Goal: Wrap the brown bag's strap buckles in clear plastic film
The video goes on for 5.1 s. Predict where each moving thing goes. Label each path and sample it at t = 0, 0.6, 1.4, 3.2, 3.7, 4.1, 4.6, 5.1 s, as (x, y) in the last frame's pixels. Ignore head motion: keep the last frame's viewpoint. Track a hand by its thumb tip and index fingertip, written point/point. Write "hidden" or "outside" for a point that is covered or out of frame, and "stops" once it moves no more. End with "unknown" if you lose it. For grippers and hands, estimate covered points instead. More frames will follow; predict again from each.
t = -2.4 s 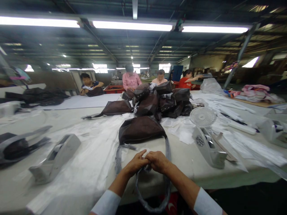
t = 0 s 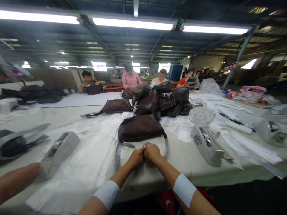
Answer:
brown bag with film-wrapped straps: (141, 130) (141, 130) (140, 130) (135, 131) (134, 129) (134, 131) (137, 129) (138, 129)
left hand: (143, 153)/(148, 149) (142, 157)/(145, 149) (144, 154)/(145, 157) unknown
right hand: (145, 151)/(145, 151) (149, 153)/(150, 152) (148, 150)/(151, 148) (145, 153)/(145, 152) (147, 152)/(146, 154) (146, 152)/(147, 152) (146, 147)/(149, 146) (147, 150)/(148, 150)

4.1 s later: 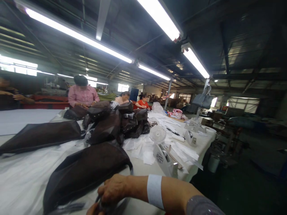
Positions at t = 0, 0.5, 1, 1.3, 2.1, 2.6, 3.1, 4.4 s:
brown bag with film-wrapped straps: (87, 173) (94, 168) (94, 168) (95, 167) (94, 170) (95, 170) stops
right hand: (107, 203)/(108, 203) (107, 193)/(111, 190) (109, 199)/(111, 198) (104, 201)/(101, 193) (107, 197)/(112, 196) (111, 195)/(113, 190) (115, 191)/(114, 192) (77, 203)/(77, 202)

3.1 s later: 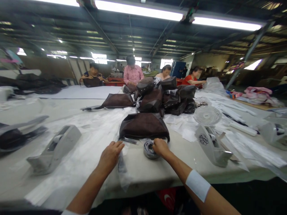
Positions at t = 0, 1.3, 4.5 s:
left hand: (117, 152)/(128, 147) (132, 151)/(133, 153) unknown
right hand: (156, 145)/(155, 146) (135, 141)/(135, 141) unknown

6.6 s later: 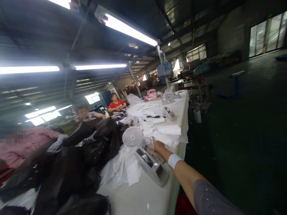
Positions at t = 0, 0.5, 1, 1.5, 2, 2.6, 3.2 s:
tan paper strip: hidden (150, 141) (126, 182) outside outside outside outside
right hand: (153, 148)/(156, 146) (154, 144)/(155, 144) (131, 181)/(136, 186) outside outside outside outside

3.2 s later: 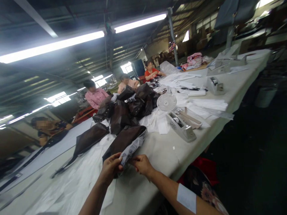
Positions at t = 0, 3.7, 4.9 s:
brown bag with film-wrapped straps: (125, 143) (122, 154) (121, 154)
tan paper strip: (130, 160) (133, 173) (142, 178)
left hand: (123, 157)/(122, 154) (132, 175)/(135, 173) (131, 175)/(132, 172)
right hand: (132, 161)/(131, 163) (137, 170)/(134, 169) (143, 180)/(143, 173)

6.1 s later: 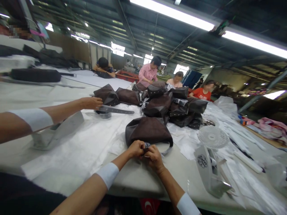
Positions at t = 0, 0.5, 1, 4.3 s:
right hand: (144, 155)/(144, 157) (144, 154)/(147, 147) (146, 151)/(147, 152) unknown

